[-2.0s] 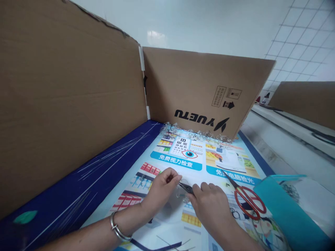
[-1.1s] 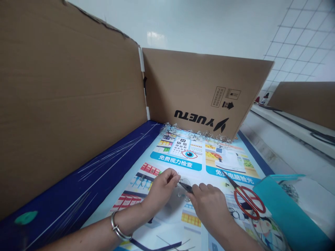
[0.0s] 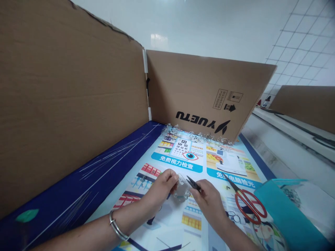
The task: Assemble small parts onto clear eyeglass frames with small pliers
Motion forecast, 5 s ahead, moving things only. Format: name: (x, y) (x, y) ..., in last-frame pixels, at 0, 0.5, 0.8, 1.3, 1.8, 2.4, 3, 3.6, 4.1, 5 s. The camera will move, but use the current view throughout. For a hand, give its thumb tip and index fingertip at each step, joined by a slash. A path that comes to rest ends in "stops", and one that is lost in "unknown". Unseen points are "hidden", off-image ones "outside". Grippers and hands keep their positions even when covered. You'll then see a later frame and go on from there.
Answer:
right hand: (194, 190)/(194, 189) (192, 191)/(191, 192) (194, 190)/(194, 192) (193, 192)/(194, 194) (191, 195)/(191, 198) (192, 193)/(192, 195) (192, 190)/(194, 193) (194, 190)/(194, 193) (194, 189)/(194, 193) (194, 194)/(192, 191)

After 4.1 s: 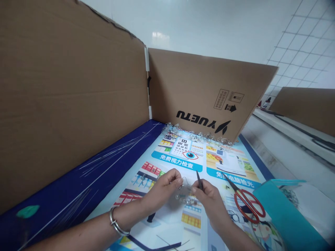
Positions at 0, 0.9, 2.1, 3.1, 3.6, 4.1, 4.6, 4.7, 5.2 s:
small black pliers: (200, 185) (195, 188) (193, 195) (194, 198) (196, 194) (194, 196) (192, 198) stops
clear eyeglass frame: (185, 193) (180, 188) (183, 196) (183, 199) (181, 196) (180, 198) stops
left hand: (182, 178)/(180, 184) (179, 175)/(180, 182) (185, 183)/(183, 189) (185, 186)/(184, 193) (184, 182)/(184, 187) (184, 183)/(183, 189) stops
right hand: (194, 188)/(195, 191) (194, 192)/(193, 190) (197, 199)/(199, 201) (195, 203)/(199, 204) (197, 199)/(195, 194) (195, 201)/(200, 203) (194, 203)/(199, 208) stops

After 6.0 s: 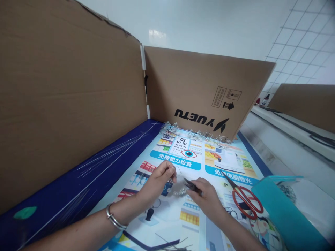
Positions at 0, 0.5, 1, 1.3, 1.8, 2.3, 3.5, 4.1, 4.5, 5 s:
left hand: (174, 167)/(174, 175) (174, 168)/(173, 175) (178, 174)/(177, 180) (179, 178)/(182, 181) (175, 175)/(178, 180) (175, 177)/(178, 180) (173, 173)/(175, 178) (176, 179)/(178, 182) stops
right hand: (189, 191)/(190, 191) (187, 195)/(187, 193) (190, 191)/(190, 188) (190, 190)/(190, 187) (189, 190)/(188, 188) (186, 188)/(186, 183) (188, 189)/(187, 183) (184, 193)/(183, 186) (186, 191)/(187, 191) (187, 192)/(189, 194)

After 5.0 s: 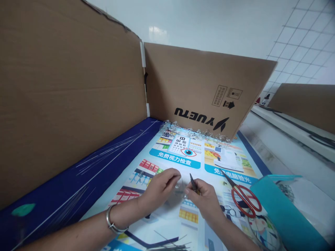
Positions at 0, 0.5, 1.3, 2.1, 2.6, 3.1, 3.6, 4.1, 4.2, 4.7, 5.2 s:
small black pliers: (194, 185) (192, 186) (200, 177) (200, 181) (194, 180) (185, 186) (185, 187) stops
clear eyeglass frame: (182, 188) (179, 188) (179, 182) (179, 184) (174, 183) (172, 183) (173, 183) (173, 184) (174, 183) (173, 185) (174, 188)
left hand: (178, 178)/(181, 180) (177, 176)/(179, 182) (173, 171)/(174, 177) (172, 171)/(174, 177) (169, 168)/(171, 174) (171, 174)/(173, 177) (173, 176)/(176, 178) (173, 177)/(176, 179) (173, 177)/(176, 180) (172, 177)/(176, 180) (172, 181)/(177, 183)
right hand: (187, 190)/(189, 192) (185, 191)/(186, 193) (195, 181)/(191, 180) (196, 185)/(193, 183) (191, 184)/(186, 179) (185, 191)/(185, 187) (184, 193)/(185, 188) (185, 193)/(185, 188) (184, 193)/(185, 189) (184, 194)/(185, 191) (185, 195)/(186, 194)

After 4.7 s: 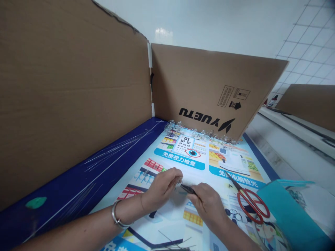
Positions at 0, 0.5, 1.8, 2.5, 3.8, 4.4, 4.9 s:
left hand: (178, 178)/(182, 181) (178, 182)/(183, 184) (177, 179)/(182, 182) (178, 183)/(183, 184) (181, 169)/(181, 177) (179, 176)/(181, 180) (178, 175)/(180, 179)
right hand: (190, 195)/(190, 193) (191, 196)/(191, 196) (191, 195)/(192, 192) (191, 196)/(193, 195) (193, 193)/(195, 198) stops

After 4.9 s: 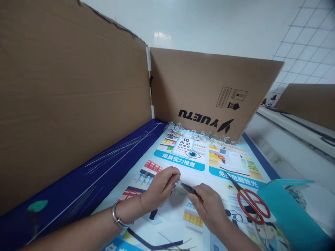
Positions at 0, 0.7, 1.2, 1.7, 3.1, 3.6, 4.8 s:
small black pliers: (190, 190) (190, 190) (189, 191) (190, 190) (193, 189) (174, 239) (174, 200)
clear eyeglass frame: (177, 185) (180, 187) (180, 187) (180, 184) (177, 176) (175, 174) (169, 173)
left hand: (177, 176)/(179, 180) (177, 180)/(181, 182) (177, 180)/(181, 183) (179, 179)/(181, 182) (175, 166)/(177, 173) (173, 163)/(174, 170) (165, 159)/(169, 166)
right hand: (191, 194)/(194, 199) (190, 194)/(195, 199) (190, 195)/(195, 199) (191, 194)/(196, 200) (193, 191)/(198, 199) outside/(182, 235) (173, 203)/(182, 204)

